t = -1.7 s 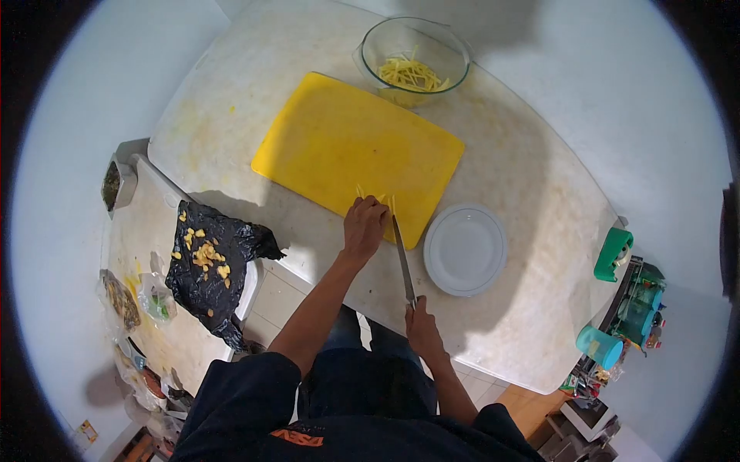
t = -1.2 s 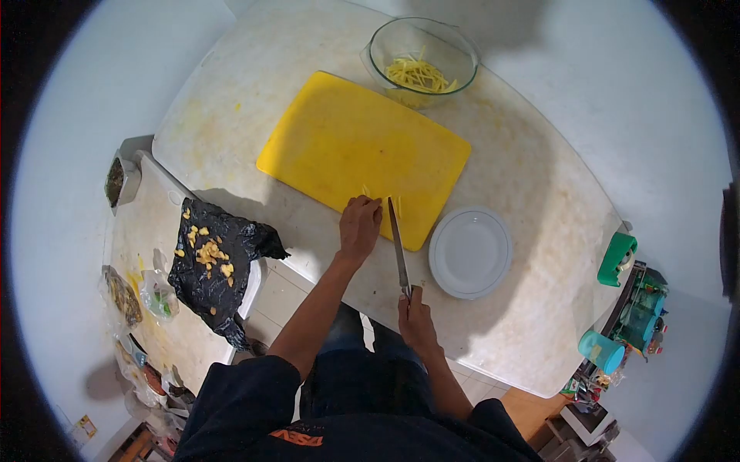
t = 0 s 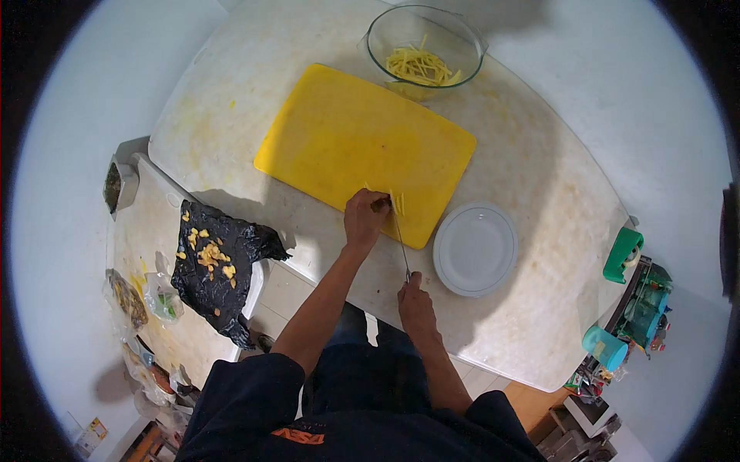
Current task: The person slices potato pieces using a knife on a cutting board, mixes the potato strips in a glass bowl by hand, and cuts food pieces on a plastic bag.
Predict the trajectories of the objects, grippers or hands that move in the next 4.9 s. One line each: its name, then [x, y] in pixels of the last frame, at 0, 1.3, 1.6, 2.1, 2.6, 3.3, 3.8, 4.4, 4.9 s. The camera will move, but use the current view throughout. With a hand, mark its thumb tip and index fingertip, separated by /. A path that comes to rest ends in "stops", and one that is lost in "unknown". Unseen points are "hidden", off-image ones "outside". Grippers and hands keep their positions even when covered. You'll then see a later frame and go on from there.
large kitchen knife: [404, 252] [420, 275] [425, 260] [409, 255] [408, 255] [401, 247] [447, 94] [422, 176] [395, 240]
small bunch of potato strips: [397, 203] [397, 203] [397, 204] [398, 202] [398, 200] [398, 195] [425, 25] hidden hidden
left hand: [386, 206]/[383, 197] [387, 203]/[384, 196] [390, 209]/[388, 195] [392, 207]/[388, 199] [386, 206]/[382, 200] [382, 206]/[379, 205] [380, 211]/[377, 206] [357, 199]/[350, 193] [364, 194]/[361, 190]
right hand: [404, 286]/[412, 280] [422, 308]/[430, 300] [427, 293]/[430, 284] [410, 289]/[411, 284] [412, 283]/[411, 280] [406, 278]/[402, 275] [454, 143]/[471, 117] [426, 220]/[432, 214] [404, 277]/[409, 265]

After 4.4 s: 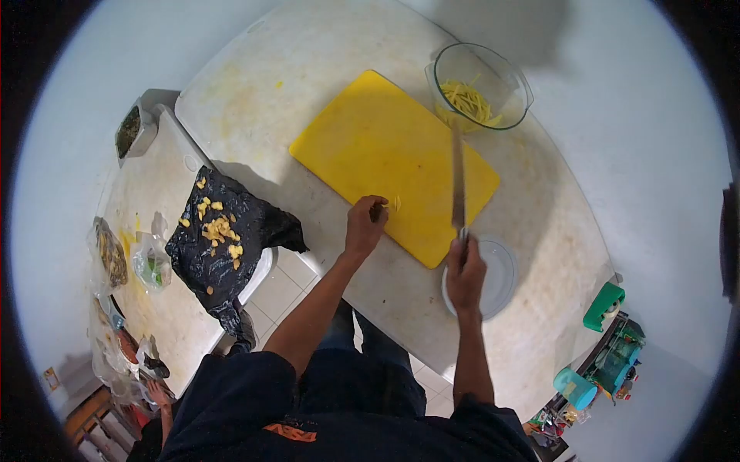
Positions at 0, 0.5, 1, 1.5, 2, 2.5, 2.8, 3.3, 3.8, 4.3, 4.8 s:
large kitchen knife: [459, 202] [416, 255] [403, 252] [400, 254] [398, 247] [401, 269] [420, 271] [402, 257] [400, 253] [417, 234] [516, 146]
thin potato piece: [395, 203] [396, 204] [397, 204] [397, 204] [397, 204] [398, 205] [396, 203] [395, 199] [394, 196] [416, 169] hidden
right hand: [456, 242]/[460, 238] [419, 291]/[423, 281] [401, 294]/[411, 275] [388, 295]/[406, 281] [385, 286]/[405, 273] [394, 310]/[407, 298] [417, 305]/[419, 301] [404, 286]/[403, 286] [407, 281]/[401, 280] [422, 264]/[417, 262] [504, 195]/[522, 176]

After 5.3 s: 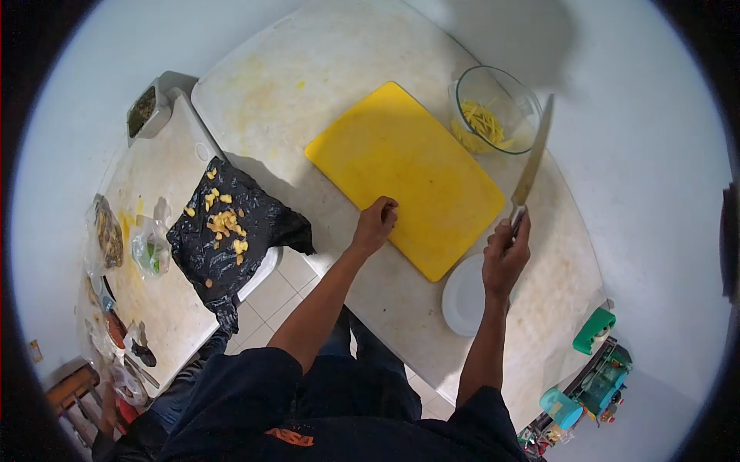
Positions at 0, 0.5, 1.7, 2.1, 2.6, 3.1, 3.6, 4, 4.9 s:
large kitchen knife: [527, 179] [433, 241] [421, 271] [433, 271] [432, 266] [429, 265] [430, 310] [432, 313] [419, 289]
left hand: [395, 210]/[395, 207] [395, 212]/[396, 206] [396, 250]/[405, 227] [394, 259]/[405, 230] [386, 263]/[401, 234] [381, 269]/[400, 236] [364, 270]/[378, 248] [355, 266]/[368, 246] [470, 128]/[452, 130]
right hand: [507, 222]/[519, 208] [432, 279]/[438, 271] [415, 305]/[417, 304] [421, 298]/[419, 303] [421, 296]/[420, 302] [417, 299]/[419, 304] [418, 343]/[423, 343] [421, 346]/[427, 341] [408, 328]/[423, 317]

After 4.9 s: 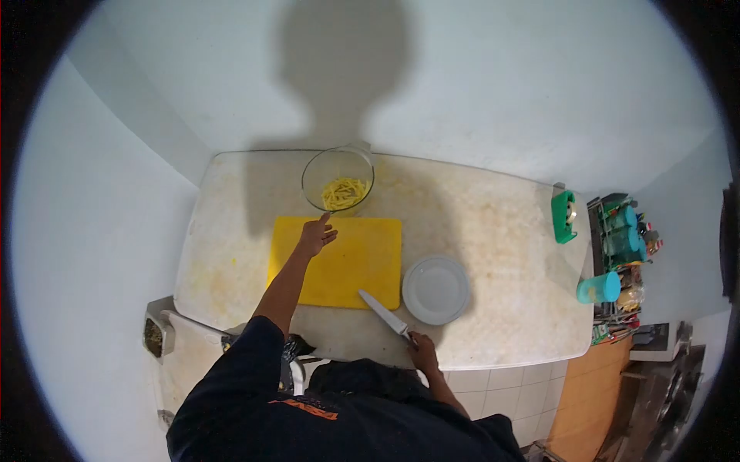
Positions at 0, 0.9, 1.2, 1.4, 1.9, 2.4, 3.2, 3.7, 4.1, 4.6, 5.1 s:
large kitchen knife: [392, 320] [395, 317] [395, 317] [395, 319] [411, 327] [411, 325] hidden hidden hidden hidden hidden
clear glass bowl: [339, 181] [338, 196] [336, 209] [328, 226] [332, 270] [341, 275] [344, 289] stops
pile of potato strips: [343, 193] [343, 195] [342, 198] [340, 220] [339, 277] [344, 279] [345, 291] [351, 293] [351, 300] [354, 298] [357, 293]
left hand: [328, 212]/[325, 218] [336, 227]/[327, 218] [330, 237]/[319, 224] [321, 255]/[321, 250] [323, 302]/[325, 295] [317, 301]/[310, 296] [329, 324]/[312, 317] [333, 327]/[318, 325] stops
right hand: [407, 348]/[410, 333] [405, 346]/[409, 332] [406, 347]/[409, 333] [406, 346]/[409, 332] [432, 341]/[435, 332] [426, 339]/[434, 327] [362, 284]/[364, 278] [342, 279]/[342, 270] [340, 288]/[335, 281] [356, 314]/[351, 306] [356, 290]/[360, 280]

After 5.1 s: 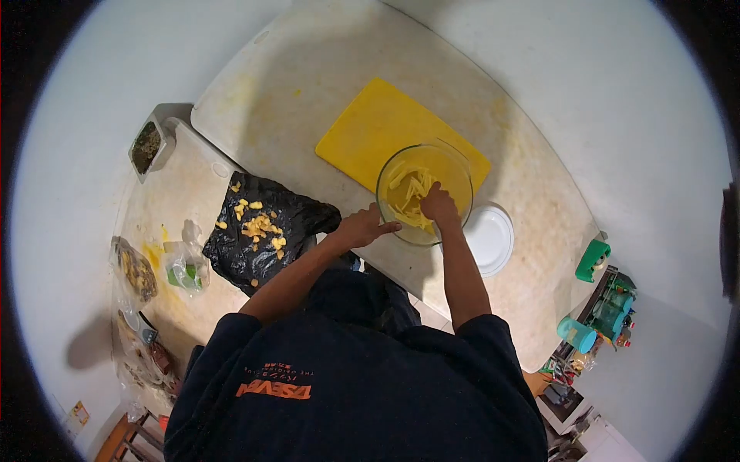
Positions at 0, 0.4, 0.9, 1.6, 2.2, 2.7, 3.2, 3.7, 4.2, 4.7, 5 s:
right hand: [424, 198]/[432, 190] [420, 189]/[428, 168] [419, 207]/[417, 186] [418, 184]/[419, 175] [416, 192]/[421, 183] [426, 189]/[431, 183] [428, 189]/[433, 184] [424, 201]/[425, 193] [427, 187]/[431, 182] stops

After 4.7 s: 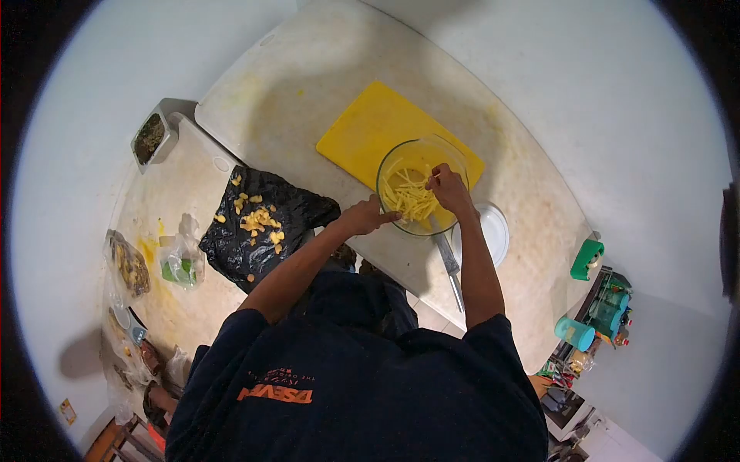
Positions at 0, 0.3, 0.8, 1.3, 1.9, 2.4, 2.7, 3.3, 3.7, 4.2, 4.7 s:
right hand: [431, 178]/[435, 174] [429, 178]/[433, 176] [429, 199]/[428, 188] [424, 181]/[424, 169] [426, 182]/[430, 171] [427, 194]/[435, 190] [414, 177]/[418, 175] [415, 210]/[417, 191] [403, 200]/[396, 180] [430, 190]/[430, 179] [423, 186]/[424, 178]

